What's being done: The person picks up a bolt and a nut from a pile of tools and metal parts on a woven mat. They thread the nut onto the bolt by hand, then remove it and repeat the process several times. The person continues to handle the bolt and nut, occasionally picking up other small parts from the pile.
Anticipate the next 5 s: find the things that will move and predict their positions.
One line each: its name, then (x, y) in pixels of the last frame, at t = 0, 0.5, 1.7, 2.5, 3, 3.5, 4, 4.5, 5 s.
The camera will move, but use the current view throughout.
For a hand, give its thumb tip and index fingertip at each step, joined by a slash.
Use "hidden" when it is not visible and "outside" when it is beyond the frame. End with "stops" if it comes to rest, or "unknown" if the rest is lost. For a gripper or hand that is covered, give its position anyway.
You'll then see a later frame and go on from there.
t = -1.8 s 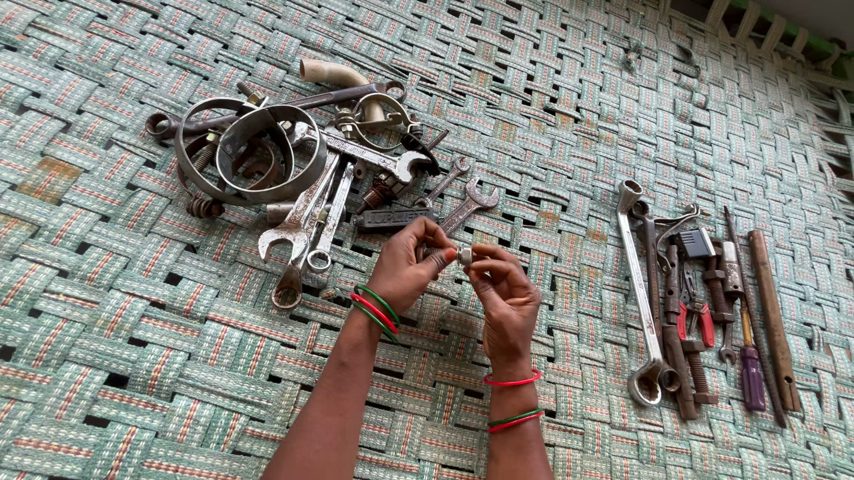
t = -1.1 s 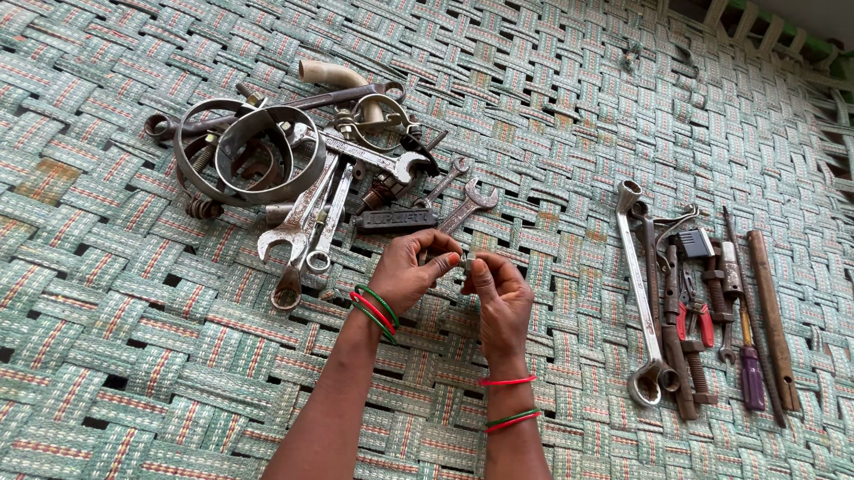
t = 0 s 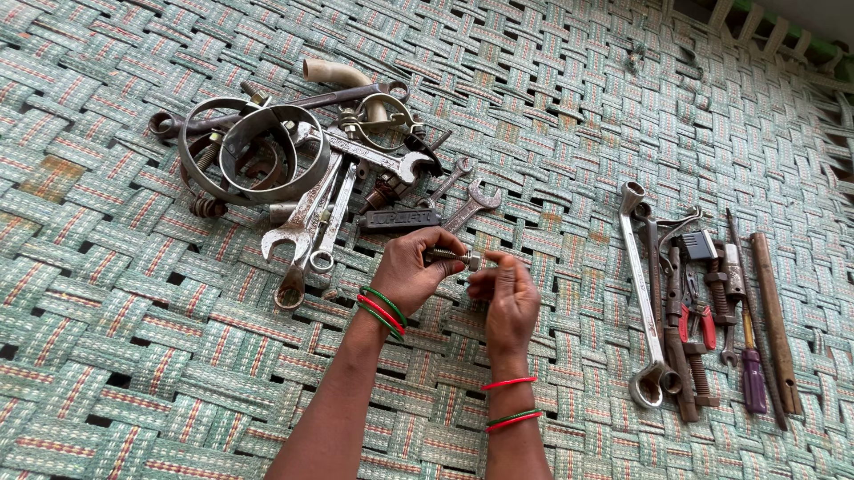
right hand: (506, 259)/(486, 252) (509, 262)/(476, 259) (531, 268)/(492, 254) (515, 260)/(475, 258) (519, 265)/(482, 256) (503, 262)/(477, 251) (480, 270)/(482, 251) stops

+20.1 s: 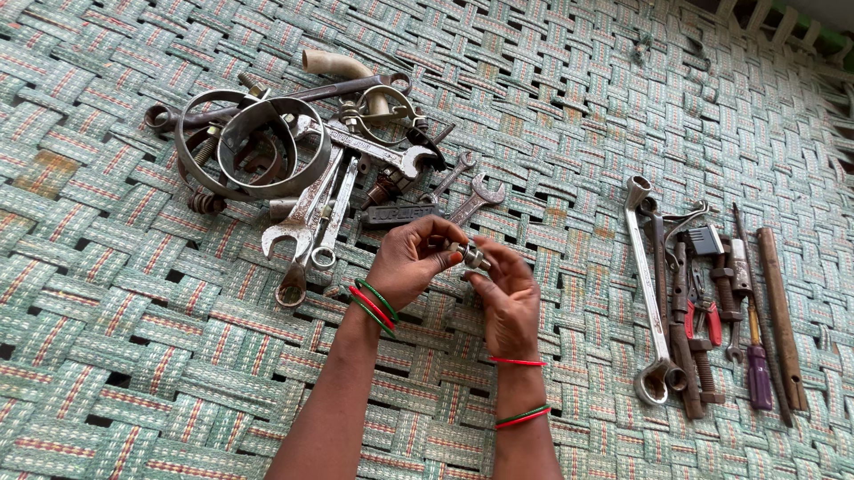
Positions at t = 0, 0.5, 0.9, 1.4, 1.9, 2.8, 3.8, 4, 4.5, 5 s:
left hand: (461, 258)/(464, 242) (461, 257)/(463, 241) (460, 256)/(463, 240) (459, 255)/(461, 238) (458, 252)/(461, 236) (457, 248)/(457, 231) (454, 243)/(453, 229) (453, 242)/(452, 228) (453, 242)/(453, 230) (447, 252)/(454, 238)
right hand: (474, 272)/(484, 245) (497, 259)/(485, 242) (487, 261)/(477, 247) (486, 269)/(489, 245) (478, 267)/(482, 245) (481, 260)/(469, 245) (483, 261)/(475, 245) (484, 264)/(481, 245) (477, 263)/(475, 248) (472, 276)/(483, 255)

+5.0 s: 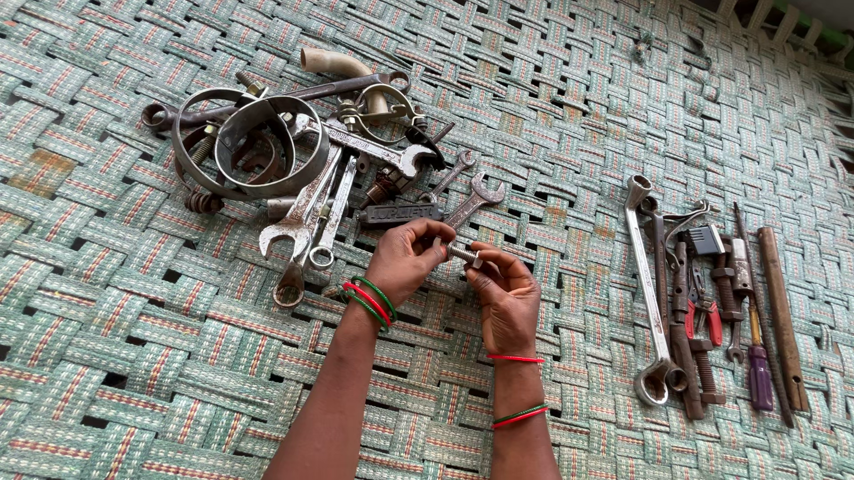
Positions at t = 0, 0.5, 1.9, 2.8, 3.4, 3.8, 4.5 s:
left hand: (445, 251)/(452, 237) (449, 261)/(449, 245) (462, 259)/(465, 246) (459, 251)/(463, 248) (460, 267)/(462, 251) stops

